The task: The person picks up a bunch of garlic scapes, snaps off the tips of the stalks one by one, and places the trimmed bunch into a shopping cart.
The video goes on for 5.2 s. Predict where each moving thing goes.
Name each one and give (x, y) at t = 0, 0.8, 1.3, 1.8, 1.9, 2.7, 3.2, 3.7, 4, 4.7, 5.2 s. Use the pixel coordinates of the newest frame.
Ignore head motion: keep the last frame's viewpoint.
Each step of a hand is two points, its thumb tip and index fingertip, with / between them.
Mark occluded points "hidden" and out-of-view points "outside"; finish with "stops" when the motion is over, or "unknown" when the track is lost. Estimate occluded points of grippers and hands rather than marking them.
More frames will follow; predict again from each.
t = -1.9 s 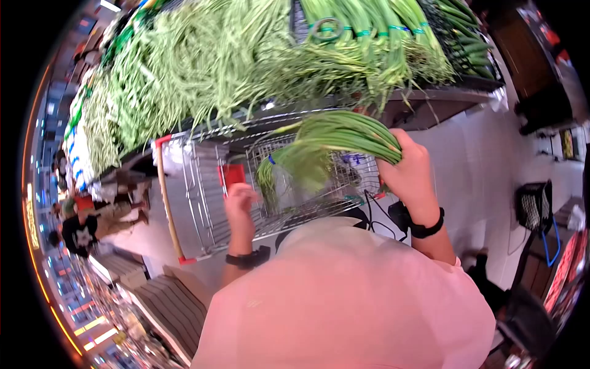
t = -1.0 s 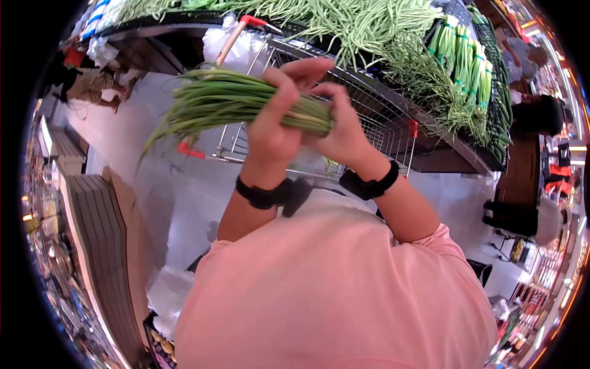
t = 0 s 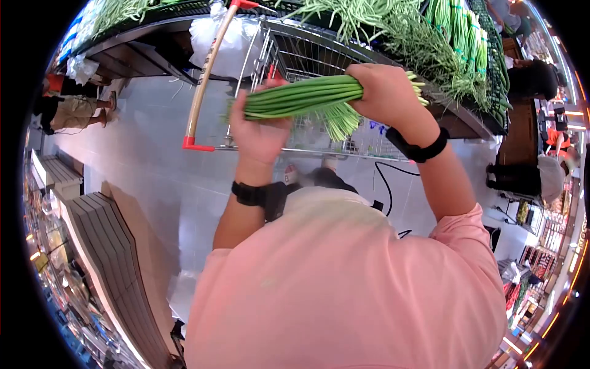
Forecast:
bunch of garlic scapes: (295, 99) (367, 100) (372, 89) (415, 88) (409, 91) (322, 88) (263, 111) (293, 69) (337, 55) (415, 77) (420, 96)
single garlic scape: hidden hidden hidden hidden hidden hidden hidden (365, 69) (358, 40) hidden hidden
left hand: (238, 93)/(259, 83) (381, 118)/(380, 102) (388, 102)/(390, 91) (415, 108)/(413, 110) (413, 104)/(409, 106) (317, 78)/(308, 81) (264, 111)/(252, 115) (309, 69)/(300, 69) (345, 41)/(347, 47) (415, 61)/(415, 65) (423, 75)/(426, 81)
right hand: (348, 96)/(354, 86) (378, 87)/(380, 83) (398, 78)/(449, 40) (414, 79)/(404, 69) (408, 80)/(400, 68) (347, 121)/(341, 120) (329, 132)/(329, 133) (369, 94)/(362, 88) (373, 84)/(366, 77) (444, 102)/(445, 80) (424, 123)/(427, 95)

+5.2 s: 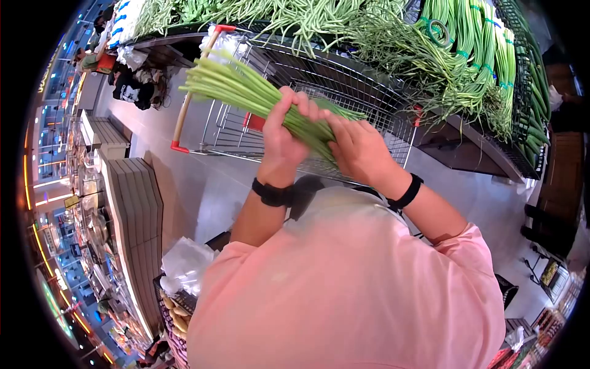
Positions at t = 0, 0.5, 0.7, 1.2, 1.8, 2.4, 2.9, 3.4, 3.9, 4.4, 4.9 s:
bunch of garlic scapes: (295, 118) (218, 126) (215, 126) (194, 131) (214, 134) (363, 148) (393, 154) (329, 130) (266, 112) (228, 98) (243, 99)
left hand: (284, 93)/(290, 100) (212, 134)/(220, 131) (204, 129)/(215, 127) (189, 140)/(200, 138) (198, 142)/(213, 142) (363, 172)/(402, 136) (426, 164)/(425, 146) (349, 135)/(352, 129) (278, 127)/(304, 99) (233, 110)/(247, 108) (269, 126)/(283, 118)
right hand: (328, 149)/(326, 114) (222, 105)/(212, 90) (209, 106)/(204, 91) (182, 68)/(188, 56) (203, 130)/(206, 99) (397, 124)/(401, 92) (409, 140)/(417, 127) (315, 54)/(318, 36) (218, 57)/(208, 0) (204, 52)/outside (225, 91)/(230, 45)

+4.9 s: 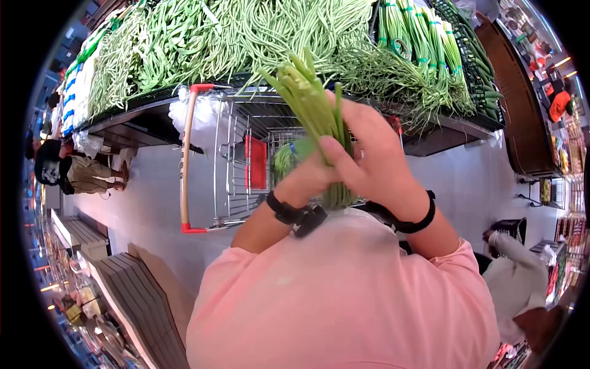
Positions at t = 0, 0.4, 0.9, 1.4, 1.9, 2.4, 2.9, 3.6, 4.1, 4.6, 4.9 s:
bunch of garlic scapes: (334, 148) (386, 160) (425, 155) (443, 154) (434, 156) (403, 160) (340, 164) (331, 162) (370, 160) (413, 154) (428, 158)
left hand: (361, 168)/(359, 158) (409, 174)/(408, 138) (438, 165)/(438, 144) (456, 162)/(451, 153) (447, 166)/(448, 143) (421, 175)/(424, 151) (364, 177)/(361, 161) (351, 170)/(349, 158) (391, 168)/(383, 159) (430, 159)/(421, 158) (444, 160)/(436, 160)
right hand: (324, 142)/(333, 93) (459, 116)/(463, 100) (495, 128)/(498, 119) (498, 122)/(501, 114) (496, 124)/(496, 118) (480, 129)/(478, 124) (446, 99)/(443, 93) (399, 112)/(401, 101) (448, 117)/(450, 112) (479, 122)/(479, 115) (485, 118)/(486, 114)

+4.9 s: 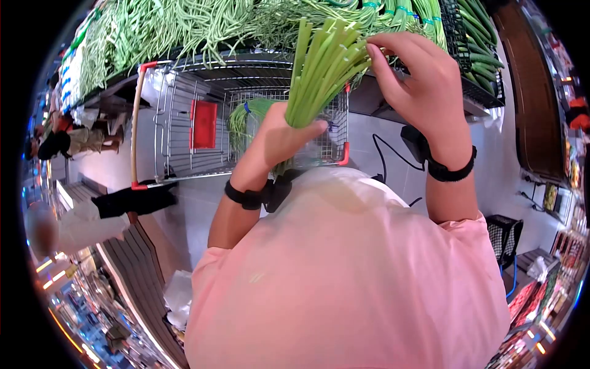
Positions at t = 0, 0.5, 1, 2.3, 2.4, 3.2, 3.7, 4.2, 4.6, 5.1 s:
bunch of garlic scapes: (297, 122) (292, 127) (237, 110) (176, 123) (178, 119) (199, 128) (189, 118) (176, 124) (175, 133) (200, 130)
left hand: (326, 125)/(315, 124) (317, 131)/(311, 126) (262, 101)/(254, 106) (182, 126)/(192, 113) (185, 128)/(192, 117) (214, 137)/(212, 126) (200, 125)/(205, 113) (181, 134)/(189, 123) (179, 148)/(189, 143) (208, 145)/(217, 139)
right hand: (373, 50)/(375, 43) (376, 45)/(380, 39) (301, 73)/(289, 61) (154, 105)/(146, 91) (154, 106)/(146, 96) (139, 54)/(135, 34) (176, 88)/(170, 72) (166, 108)/(156, 94) (159, 82)/(151, 69) (169, 59)/(163, 42)

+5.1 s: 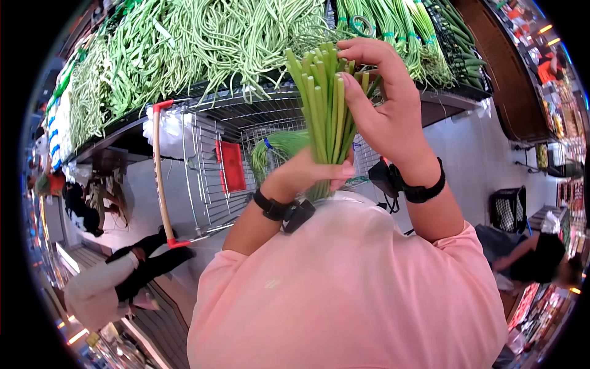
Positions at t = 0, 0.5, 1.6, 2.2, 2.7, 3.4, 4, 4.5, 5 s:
bunch of garlic scapes: (328, 160) (383, 144) (419, 118) (428, 131) (427, 135) (380, 128) (304, 117) (303, 122) (317, 127)
left hand: (354, 173)/(347, 167) (406, 155)/(395, 150) (438, 117)/(427, 119) (445, 136)/(437, 126) (443, 141)/(436, 138) (395, 129)/(389, 118) (323, 119)/(318, 113) (313, 122)/(308, 121) (331, 128)/(327, 122)
right hand: (342, 78)/(344, 56) (410, 74)/(410, 56) (436, 91)/(441, 73) (454, 103)/(453, 94) (451, 93)/(451, 78) (377, 134)/(397, 50) (300, 86)/(330, 44) (313, 107)/(316, 100) (353, 81)/(354, 73)

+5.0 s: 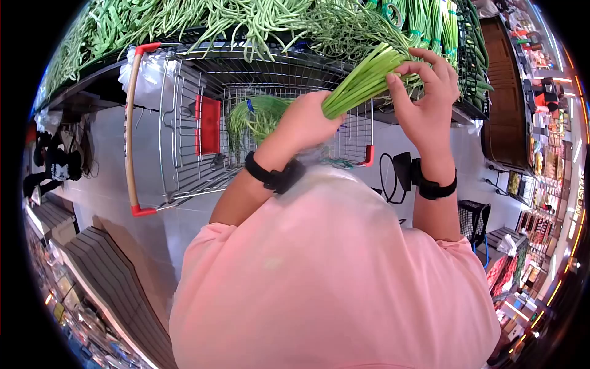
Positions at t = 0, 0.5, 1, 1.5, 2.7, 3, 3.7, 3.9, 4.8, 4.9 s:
bunch of garlic scapes: (328, 109) (315, 114) (290, 116) (294, 118) (433, 157) (419, 162) (387, 141) (393, 136) (419, 153) (416, 152)
garlic scape tip: hidden hidden hidden hidden hidden hidden (496, 119) (453, 134) hidden hidden
left hand: (346, 115)/(340, 106) (325, 120)/(320, 114) (295, 127)/(295, 118) (305, 126)/(298, 118) (423, 154)/(418, 142) (414, 159)/(410, 146) (402, 145)/(396, 130) (402, 141)/(396, 130) (409, 152)/(410, 141) (407, 154)/(408, 142)
right hand: (394, 78)/(400, 71) (345, 96)/(342, 94) (320, 106)/(317, 101) (341, 87)/(349, 86) (482, 139)/(484, 134) (473, 143)/(469, 141) (505, 116)/(496, 115) (478, 123)/(479, 124) (458, 149)/(460, 141) (455, 151)/(457, 145)

